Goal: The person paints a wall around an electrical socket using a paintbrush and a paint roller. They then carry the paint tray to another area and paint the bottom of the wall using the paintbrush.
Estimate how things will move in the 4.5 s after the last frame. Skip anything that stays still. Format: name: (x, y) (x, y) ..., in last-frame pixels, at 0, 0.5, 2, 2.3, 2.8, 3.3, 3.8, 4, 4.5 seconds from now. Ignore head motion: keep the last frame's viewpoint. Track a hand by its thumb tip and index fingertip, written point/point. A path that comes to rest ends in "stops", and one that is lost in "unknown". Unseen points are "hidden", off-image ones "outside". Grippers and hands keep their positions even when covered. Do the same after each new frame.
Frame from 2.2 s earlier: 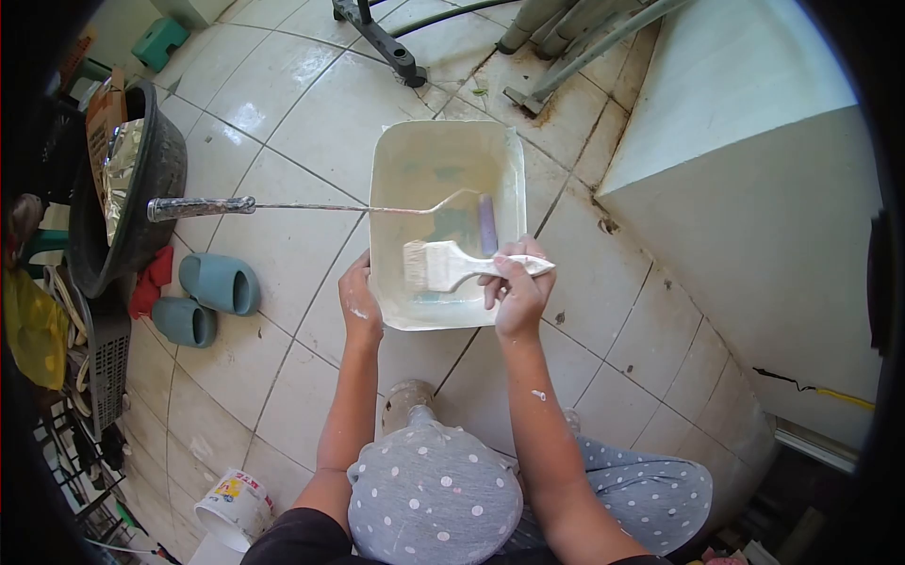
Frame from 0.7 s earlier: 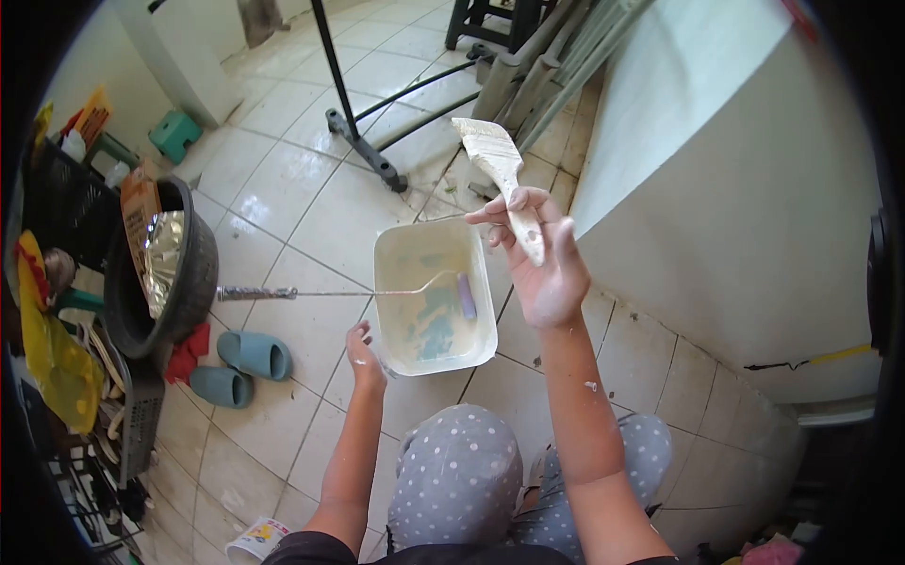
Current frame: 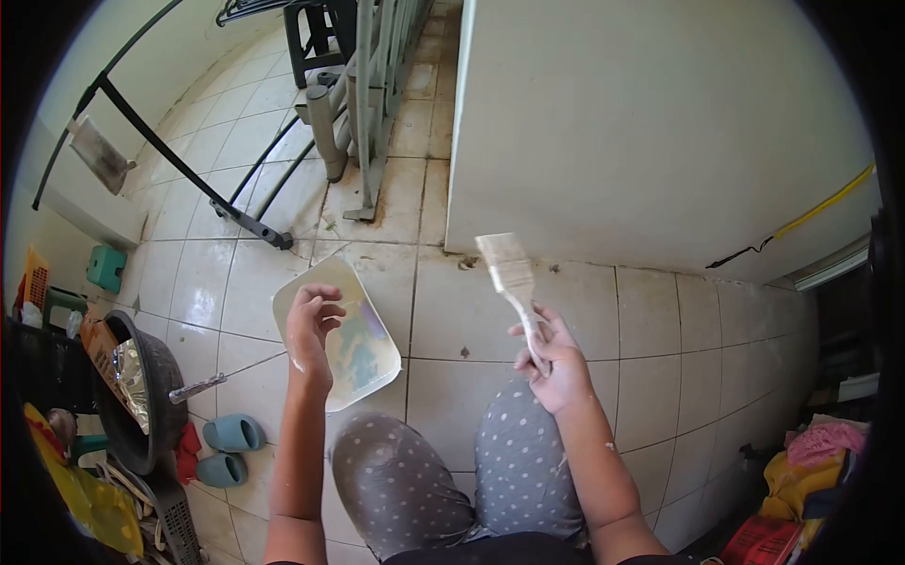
white paintbrush: (516, 290) (523, 298) (586, 286) (605, 233) (601, 207) (523, 287) (498, 280) (495, 277) (496, 273)
left hand: (318, 300)/(334, 294) (457, 330)/(454, 324) (480, 348)/(447, 300) unknown
right hand: (530, 336)/(531, 304) (524, 316)/(519, 314) (553, 272)/(549, 293) (570, 214)/(573, 242) (569, 190)/(574, 216) (519, 302)/(514, 312) (504, 288)/(491, 297) (500, 283)/(488, 290) (500, 277)/(488, 284)

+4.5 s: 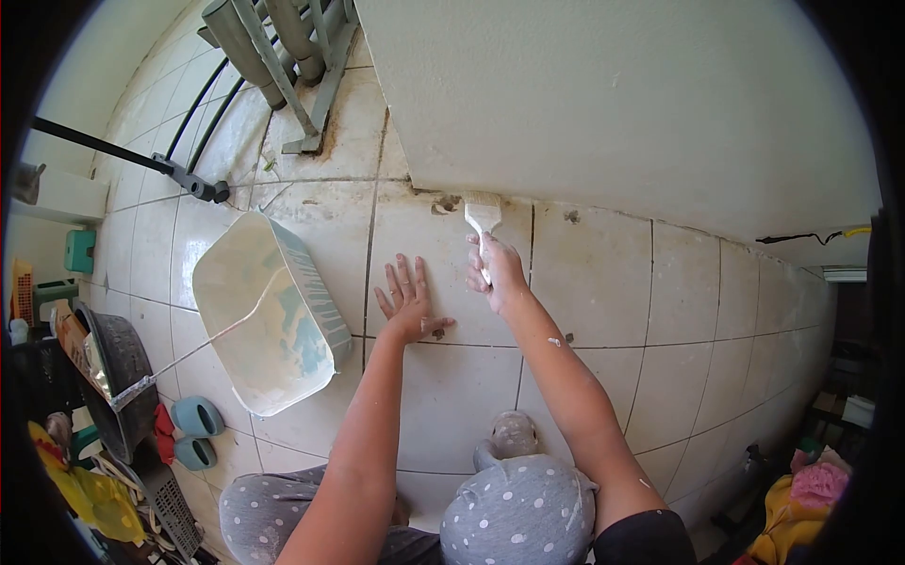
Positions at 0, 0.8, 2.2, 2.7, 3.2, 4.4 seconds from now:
white paintbrush: (482, 225) (497, 225) (490, 249) (480, 210) (471, 224) (462, 245)
right hand: (487, 232)/(470, 241) (502, 235)/(486, 241) (492, 262)/(474, 267) (484, 222)/(465, 227) (472, 233)/(456, 240) (461, 261)/(456, 260)

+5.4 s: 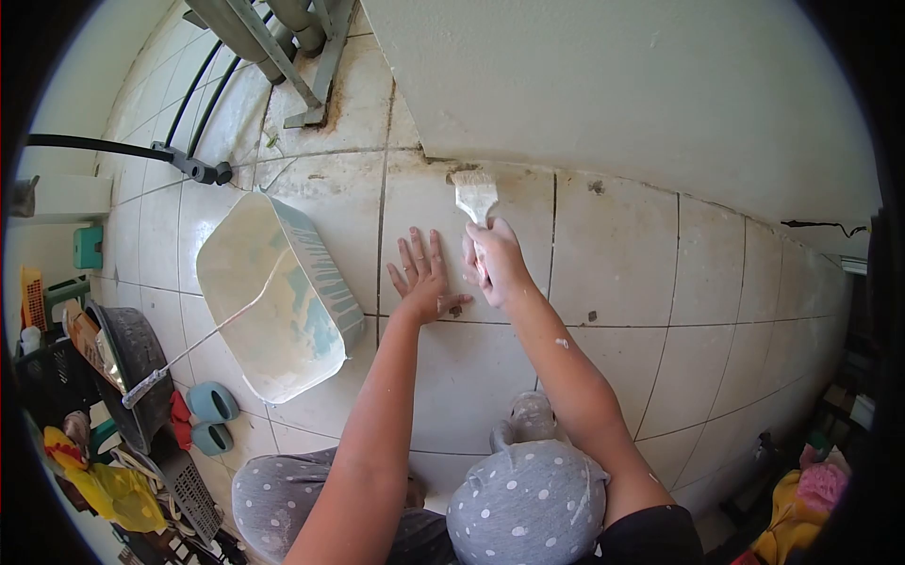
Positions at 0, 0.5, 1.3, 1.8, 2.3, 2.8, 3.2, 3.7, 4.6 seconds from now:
white paintbrush: (477, 208) (466, 199) (440, 203) (445, 205) (419, 236) (246, 302) (269, 326) (267, 328) (416, 262)
right hand: (471, 222)/(473, 230) (456, 222)/(460, 225) (428, 218)/(432, 223) (435, 219)/(437, 224) (413, 269)/(415, 257) (300, 316)/(281, 301) (290, 329)/(291, 331) (287, 336)/(289, 337) (464, 279)/(444, 279)

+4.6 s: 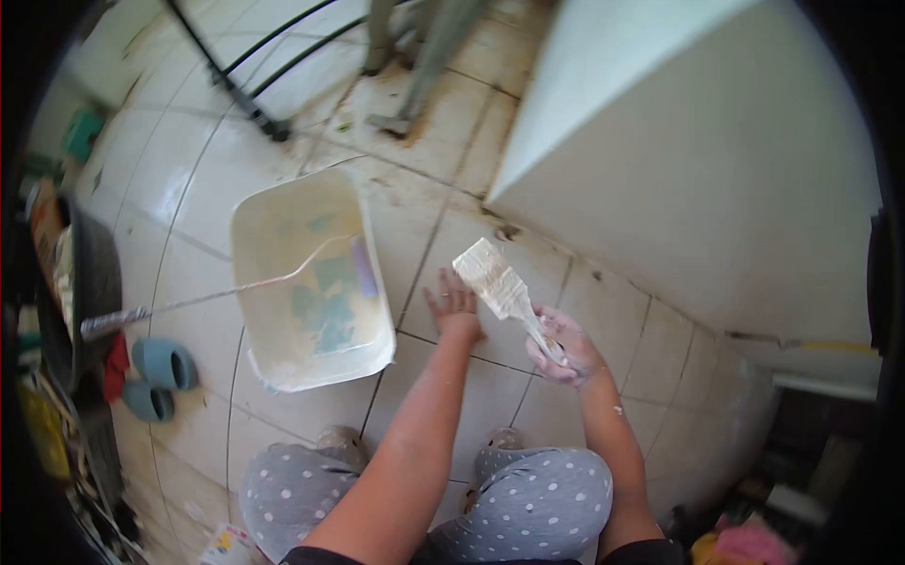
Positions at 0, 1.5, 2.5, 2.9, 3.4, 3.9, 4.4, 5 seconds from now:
white paintbrush: (506, 295) (571, 293) (576, 293) (586, 284) (595, 297) (600, 277) (598, 289) (582, 281)
right hand: (546, 318)/(521, 314) (568, 312)/(565, 306) (575, 311)/(572, 306) (584, 298)/(582, 294) (593, 316)/(590, 309) (601, 294)/(597, 289) (602, 306)/(596, 301) (584, 298)/(581, 294)

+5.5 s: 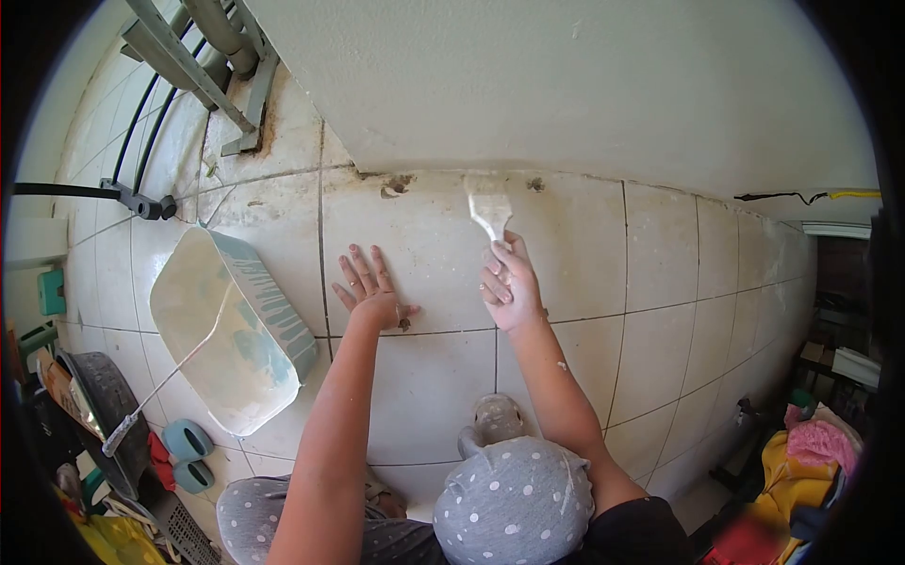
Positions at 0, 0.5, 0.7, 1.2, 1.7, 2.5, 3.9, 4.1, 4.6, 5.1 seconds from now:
white paintbrush: (492, 216) (459, 185) (487, 200) (559, 210) (554, 188) (565, 225) (596, 206) (596, 177) (596, 175) (574, 179)
right hand: (496, 242)/(497, 233) (464, 206)/(466, 203) (495, 233)/(493, 226) (573, 228)/(560, 230) (569, 202)/(558, 205) (575, 247)/(565, 245) (613, 212)/(610, 218) (612, 187)/(612, 193) (611, 182)/(615, 190) (587, 193)/(589, 197)

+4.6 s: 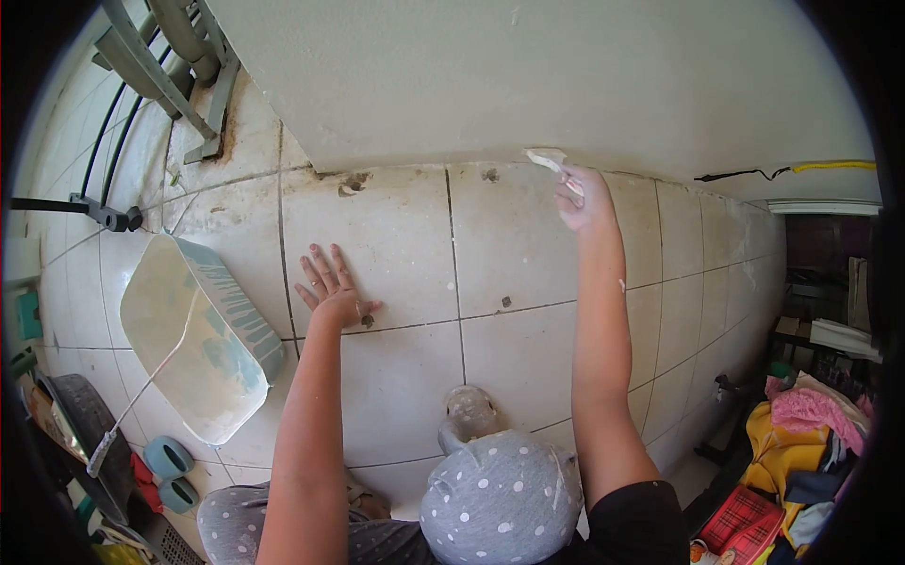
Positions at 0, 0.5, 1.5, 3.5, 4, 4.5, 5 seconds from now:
white paintbrush: (549, 161) (527, 165) (552, 174) (198, 372) (209, 381) (197, 372) (191, 343)
right hand: (564, 167)/(568, 174) (540, 179)/(542, 182) (559, 203)/(552, 196) (216, 378)/(218, 377) (224, 389)/(219, 385) (214, 379)/(215, 379) (190, 330)/(205, 321)

